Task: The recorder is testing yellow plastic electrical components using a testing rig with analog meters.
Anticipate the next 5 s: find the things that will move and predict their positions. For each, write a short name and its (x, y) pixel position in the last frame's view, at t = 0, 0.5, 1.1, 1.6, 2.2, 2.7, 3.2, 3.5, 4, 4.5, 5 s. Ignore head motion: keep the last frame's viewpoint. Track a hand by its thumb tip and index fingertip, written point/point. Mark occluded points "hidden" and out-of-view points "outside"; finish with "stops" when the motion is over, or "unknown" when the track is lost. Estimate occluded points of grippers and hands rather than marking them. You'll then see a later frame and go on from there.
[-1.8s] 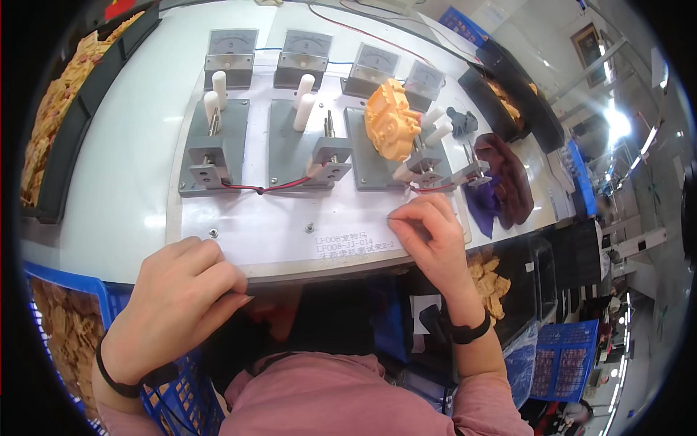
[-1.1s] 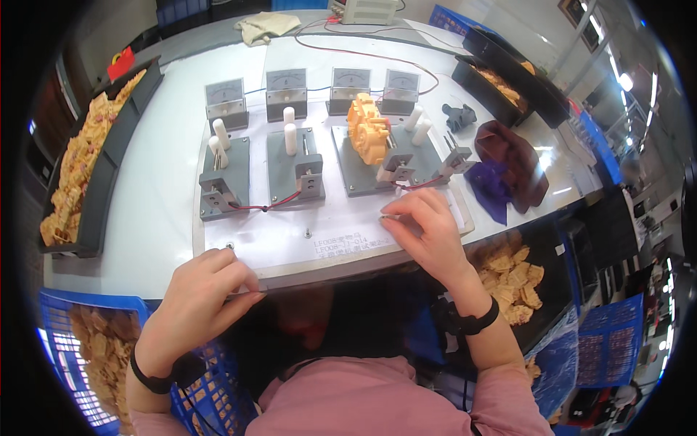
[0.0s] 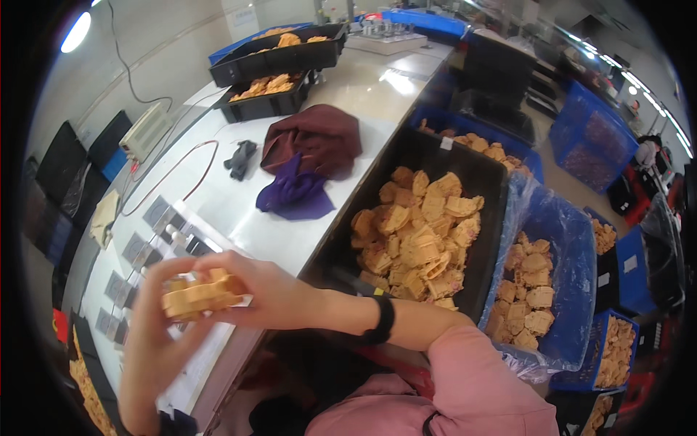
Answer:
yellow plastic gearbox with red wire: (203, 295) (505, 140) hidden hidden hidden hidden hidden hidden hidden hidden hidden
yellow plastic gearbox with red wire: hidden hidden hidden outside hidden hidden outside (131, 427) (131, 415) (135, 387) (133, 355)
left hand: (212, 334)/(185, 267) (193, 376)/(163, 308) unknown
right hand: (218, 317)/(206, 257) (500, 133)/(505, 139) (299, 218)/(298, 222) (240, 330)/(248, 321) (198, 357)/(202, 362) (200, 405)/(196, 405) (157, 387)/(135, 363) (159, 392)/(139, 373) (162, 399)/(136, 376) stops

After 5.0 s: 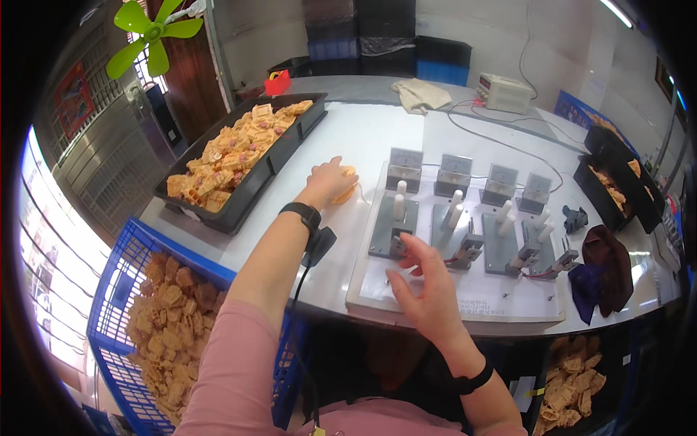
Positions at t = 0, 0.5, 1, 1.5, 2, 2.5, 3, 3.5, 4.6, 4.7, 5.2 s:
yellow plastic gearbox with red wire: (344, 187) (317, 215) (330, 161) (399, 171) (400, 187) (403, 184) (398, 201) stops
yellow plastic gearbox with red wire: hidden hidden hidden hidden hidden hidden hidden hidden (168, 304) (174, 282) (289, 238)
left hand: (356, 183)/(339, 160) (337, 208)/(323, 196) (328, 154)/(326, 139) (393, 201)/(407, 179) (393, 210)/(409, 196) (419, 218)/(425, 187) (192, 329)/(186, 317) (202, 399)/(181, 383) (165, 316)/(174, 308) (165, 289)/(181, 272) (267, 226)/(301, 224)
right hand: (392, 276)/(405, 235) (388, 276)/(402, 235) (389, 273)/(401, 238) (386, 280)/(394, 249) (385, 280)/(394, 251) (389, 276)/(398, 245) (451, 245)/(455, 231) (451, 247)/(451, 229) (435, 264)/(436, 247) (436, 270)/(438, 253) (475, 262)/(486, 239)

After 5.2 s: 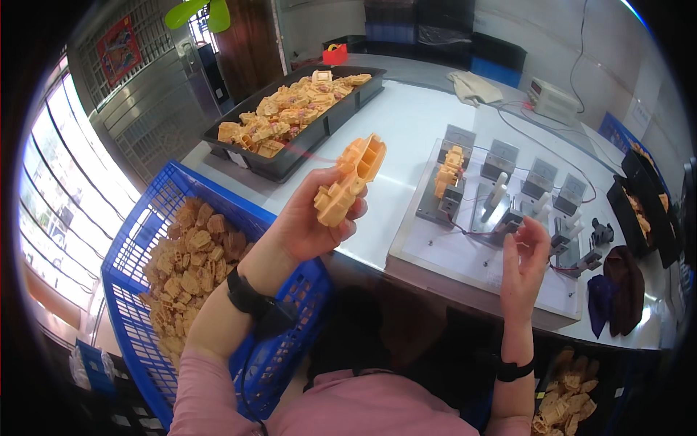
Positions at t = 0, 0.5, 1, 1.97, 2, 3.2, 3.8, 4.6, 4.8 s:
yellow plastic gearbox with red wire: (351, 179) (372, 172) (423, 145) (507, 181) (507, 183) (502, 191) stops
yellow plastic gearbox with red wire: hidden hidden hidden hidden hidden hidden hidden (183, 252) (245, 183)
left hand: (331, 164)/(362, 171) (353, 134)/(388, 159) (406, 126)/(426, 133) (512, 177)/(505, 153) (512, 182)/(505, 160) (212, 363)/(201, 352) (191, 365)/(182, 360) (179, 257)/(185, 247) (227, 196)/(248, 174)
right hand: (510, 241)/(523, 221) (504, 240)/(510, 221) (499, 242)/(504, 234) (493, 246)/(500, 235) (492, 246)/(499, 235) (511, 243)/(525, 224) (511, 245)/(526, 224) (511, 248)/(527, 229) (549, 255)/(563, 238)

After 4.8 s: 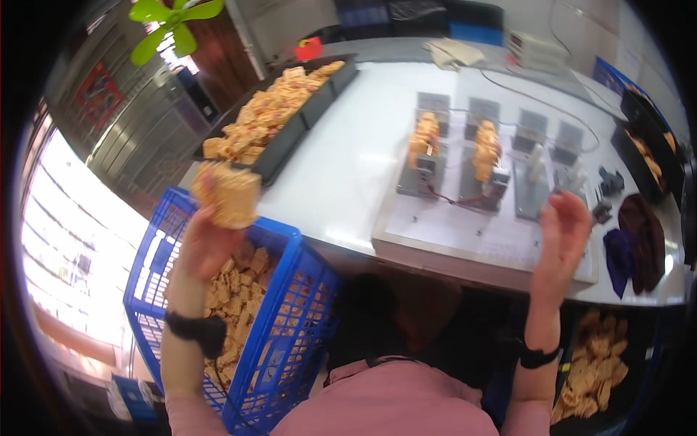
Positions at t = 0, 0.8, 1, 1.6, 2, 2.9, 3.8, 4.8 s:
yellow plastic gearbox with red wire: (227, 194) (446, 131) (460, 122) (473, 106) (531, 131) (541, 167) stops
left hand: (209, 210)/(229, 185) (433, 130)/(431, 107) (445, 110)/(442, 93) (459, 86)/(470, 86) (543, 135)/(524, 114) (364, 175)/(370, 152) (355, 249)/(364, 242) (351, 248)/(359, 244)
right hand: (549, 214)/(563, 192) (556, 215)/(562, 200) (554, 216)/(560, 201) (549, 219)/(555, 210) (549, 218)/(555, 209) (569, 216)/(575, 204) (593, 182)/(595, 174) (597, 184)/(599, 174)

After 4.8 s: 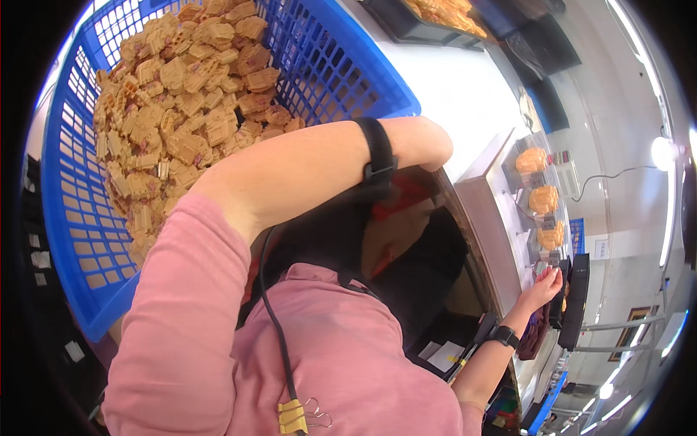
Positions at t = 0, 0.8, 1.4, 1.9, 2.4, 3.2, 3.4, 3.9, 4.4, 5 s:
left hand: (425, 158)/(426, 160) (413, 159)/(431, 152) (440, 136)/(442, 133) (433, 141)/(441, 133) (439, 142)/(446, 138) (442, 145)/(451, 141) (444, 145)/(453, 141) (486, 186)/(491, 178) (490, 187)/(490, 181) (489, 189)/(489, 184)
right hand: (555, 271)/(557, 268) (548, 276)/(550, 272) (532, 274)/(546, 273) (533, 275)/(548, 275) (515, 270)/(522, 267) (513, 277)/(519, 277) (514, 276)/(520, 274) (518, 274)/(522, 271) (521, 271)/(523, 271) (511, 238)/(516, 237)

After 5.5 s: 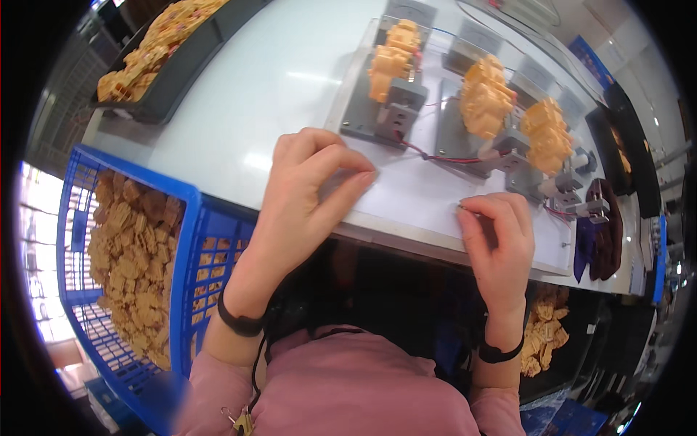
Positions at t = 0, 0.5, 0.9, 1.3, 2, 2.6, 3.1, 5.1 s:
left hand: (356, 180)/(355, 171) (386, 172)/(382, 163) (362, 175)/(358, 163) (357, 180)/(358, 169) (354, 182)/(353, 173) (386, 158)/(400, 101) (441, 89)/(513, 73) (316, 193)/(321, 165)
right hand: (464, 215)/(472, 210) (491, 200)/(490, 190) (466, 208)/(472, 203) (460, 211)/(469, 204) (462, 206)/(468, 205) (488, 201)/(520, 165) (475, 188)/(508, 143) (522, 228)/(527, 223)

